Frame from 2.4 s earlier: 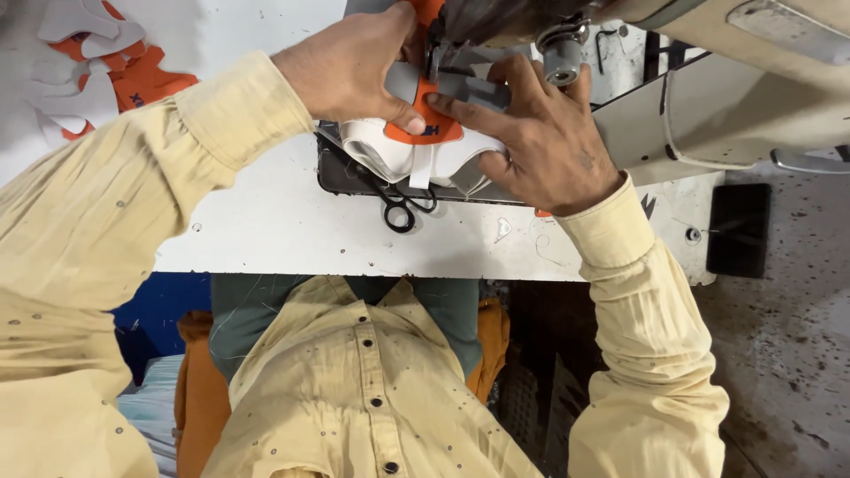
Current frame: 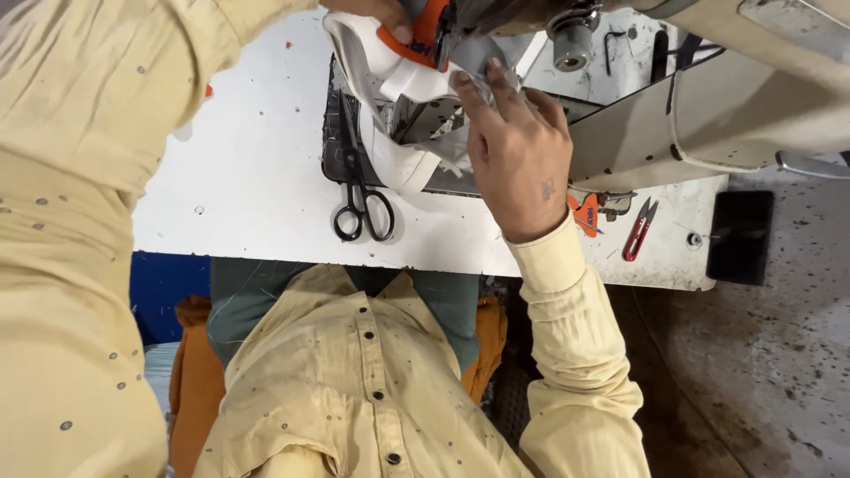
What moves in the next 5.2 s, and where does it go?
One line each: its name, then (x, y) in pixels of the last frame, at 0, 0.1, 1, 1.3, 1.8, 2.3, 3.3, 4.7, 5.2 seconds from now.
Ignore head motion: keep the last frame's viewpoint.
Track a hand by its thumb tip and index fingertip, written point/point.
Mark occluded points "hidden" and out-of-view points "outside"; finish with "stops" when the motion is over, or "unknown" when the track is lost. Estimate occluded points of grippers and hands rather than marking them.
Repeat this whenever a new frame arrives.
black scissors: (356, 183) (356, 183) (356, 183) (356, 183) (356, 183) (365, 224) (362, 180) (366, 202) (366, 202)
grey-white shoe upper with orange patch: hidden hidden hidden (298, 60) (299, 58) (319, 52) outside hidden hidden
grey-white shoe upper with orange patch: (414, 73) (413, 73) (401, 90) (423, 110) (426, 100) (434, 97) (434, 102) (415, 93) (420, 91)
right hand: (481, 112)/(461, 73) (485, 113)/(461, 75) (501, 86)/(490, 71) (484, 46)/(477, 43) (457, 49)/(459, 34) (365, 221)/(368, 203) (354, 195)/(373, 185) (455, 145)/(444, 101) (462, 135)/(459, 99)

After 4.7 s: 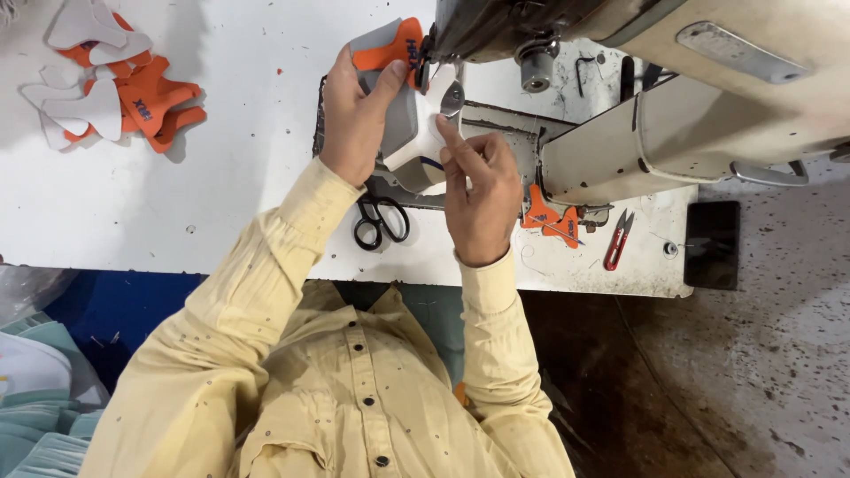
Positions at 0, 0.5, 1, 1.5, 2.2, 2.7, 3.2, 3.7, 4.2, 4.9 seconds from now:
black scissors: (371, 203) (371, 203) (371, 203) (371, 203) (371, 203) (371, 203) (371, 203) (350, 242) (322, 244) hidden
grey-white shoe upper with orange patch: (414, 113) (419, 111) (416, 113) (404, 119) (420, 112) (424, 86) (418, 66) (431, 94) stops
grey-white shoe upper: hidden hidden hidden hidden hidden hidden hidden hidden outside (364, 175)
left hand: (402, 64)/(400, 46) (373, 75)/(386, 66) (379, 131)/(380, 120) (384, 162)/(382, 127) (421, 162)/(409, 118) (386, 111)/(384, 86) (376, 79)/(386, 59) (11, 74)/outside outside (413, 221)/(389, 198)
right hand: (452, 157)/(442, 117) (458, 148)/(455, 116) (442, 167)/(454, 117) (462, 132)/(445, 115) (475, 92)/(451, 78) (475, 112)/(465, 97) (646, 181)/(701, 172) (401, 253)/(398, 228) (397, 238)/(393, 225) (440, 252)/(430, 241)

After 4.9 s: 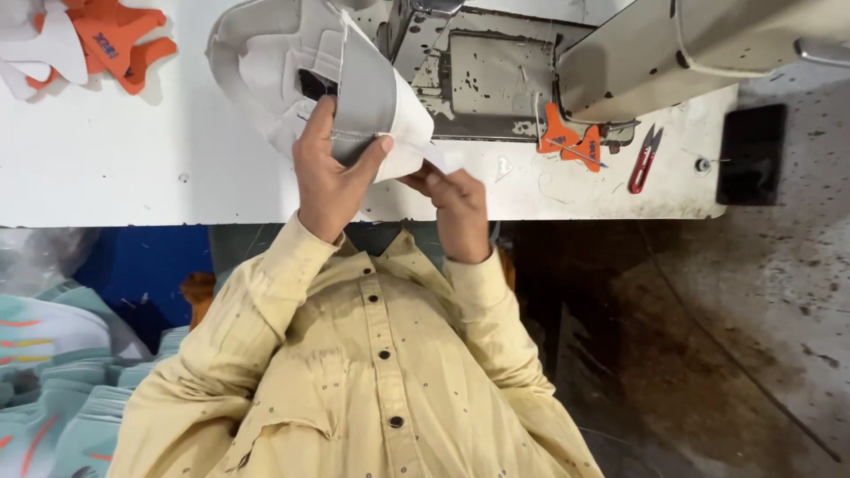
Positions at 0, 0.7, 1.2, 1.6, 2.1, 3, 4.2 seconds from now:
grey-white shoe upper: (332, 86) (345, 93) (337, 95) (336, 94) (336, 100) (334, 112) (347, 89)
left hand: (392, 137)/(363, 111) (386, 147)/(372, 146) (384, 144)/(361, 138) (376, 144)/(362, 141) (353, 136)/(337, 130) (129, 61)/(124, 58) (342, 146)/(338, 142)
right hand: (429, 176)/(418, 164) (439, 145)/(417, 143) (439, 152)/(410, 148) (426, 152)/(407, 153) (409, 151)/(406, 146) (411, 144)/(409, 142) (415, 134)/(411, 129)

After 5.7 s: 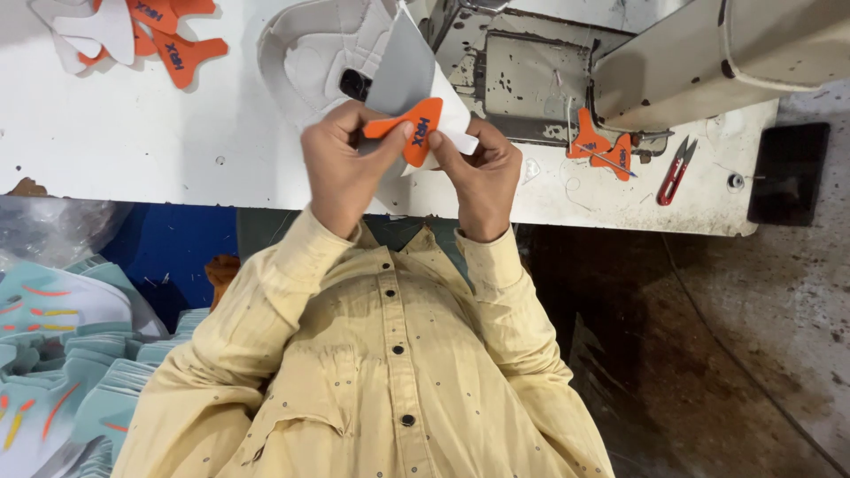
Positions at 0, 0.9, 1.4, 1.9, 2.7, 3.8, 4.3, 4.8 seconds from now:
grey-white shoe upper: (369, 77) (340, 94) (453, 172) (448, 75) (444, 38) (439, 15) outside outside
orange HRX patch: (414, 130) (368, 151) (438, 179) (438, 63) (437, 10) outside outside outside
left hand: (408, 128)/(395, 137) (361, 155)/(343, 120) (438, 194)/(431, 144) (434, 73)/outside (428, 15)/outside unknown
right hand: (435, 137)/(438, 128) (446, 174)/(436, 158) (513, 208)/(454, 162) (517, 96)/(461, 32) (512, 56)/outside (496, 75)/(488, 18) (461, 57)/outside (507, 13)/outside

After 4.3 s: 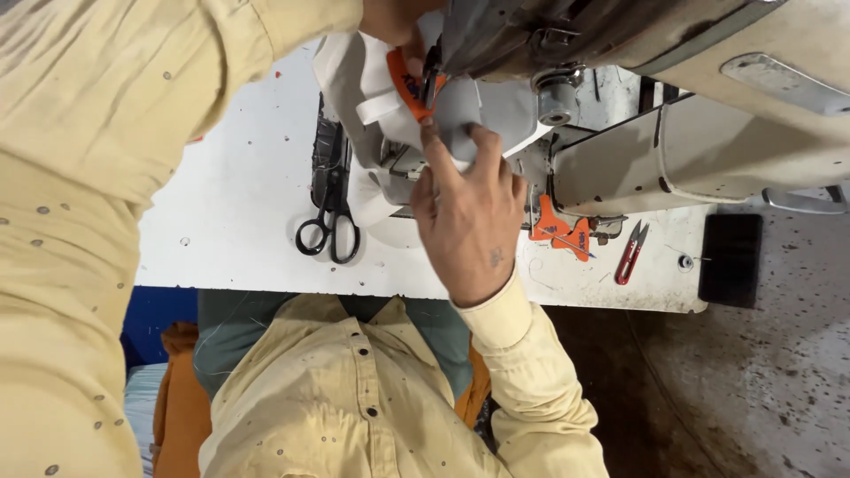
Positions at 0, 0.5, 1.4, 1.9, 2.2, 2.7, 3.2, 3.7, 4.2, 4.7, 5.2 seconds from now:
black scissors: (331, 206) (331, 206) (331, 206) hidden hidden hidden (345, 258) (353, 244) (358, 268) stops
grey-white shoe upper with orange patch: hidden hidden (312, 72) (286, 105) (284, 107) (297, 122) (286, 111) (278, 81) hidden hidden hidden
grey-white shoe upper: (418, 113) (402, 111) (409, 147) (424, 134) (424, 126) (435, 137) (427, 134) (427, 134) (418, 135) (413, 136) (422, 132)
orange HRX patch: (413, 82) (406, 74) (402, 118) (405, 107) (405, 93) (416, 101) (412, 102) (412, 102) (403, 99) (400, 91) (398, 73)
right hand: (431, 177)/(430, 131) (470, 142)/(453, 113) (484, 95)/(478, 81) (454, 58)/(453, 35) (494, 85)/(491, 63) (315, 253)/(316, 234) (363, 283)/(368, 266) (347, 228)/(365, 221) (416, 213)/(426, 182) (434, 199)/(431, 162) (471, 171)/(460, 128)

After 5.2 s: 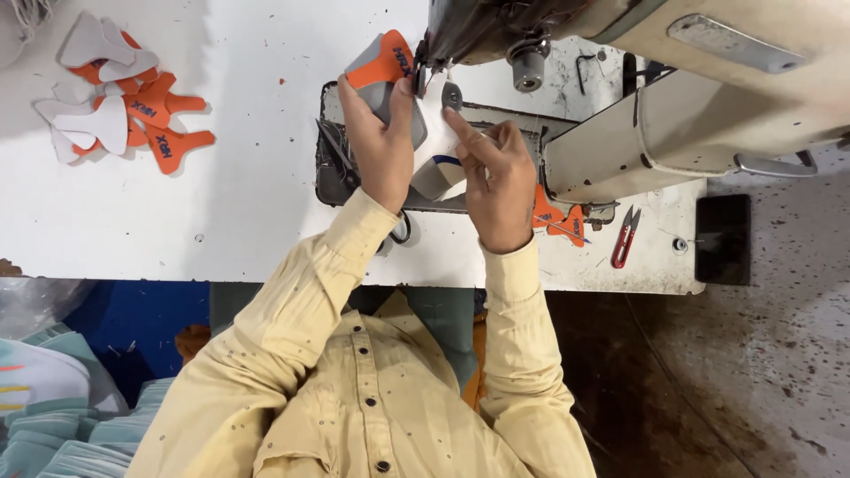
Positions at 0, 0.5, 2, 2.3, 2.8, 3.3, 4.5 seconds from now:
black scissors: (356, 186) (356, 186) (356, 186) (356, 186) (356, 186) (356, 186) (293, 264)
grey-white shoe upper: (414, 119) (417, 123) (418, 118) (417, 109) (428, 87) (430, 74) (428, 71)
orange HRX patch: (389, 62) (393, 64) (411, 118) (413, 109) (405, 74) (404, 50) (437, 54)
left hand: (405, 83)/(385, 68) (397, 91)/(381, 82) (414, 174)/(408, 126) (410, 161)/(404, 111) (378, 109)/(390, 78) (370, 94)/(395, 62) outside
right hand: (463, 154)/(450, 111) (461, 152)/(453, 112) (467, 103)/(445, 89) (474, 97)/(450, 81) (483, 135)/(472, 110) (657, 194)/(726, 164) (415, 254)/(409, 247)

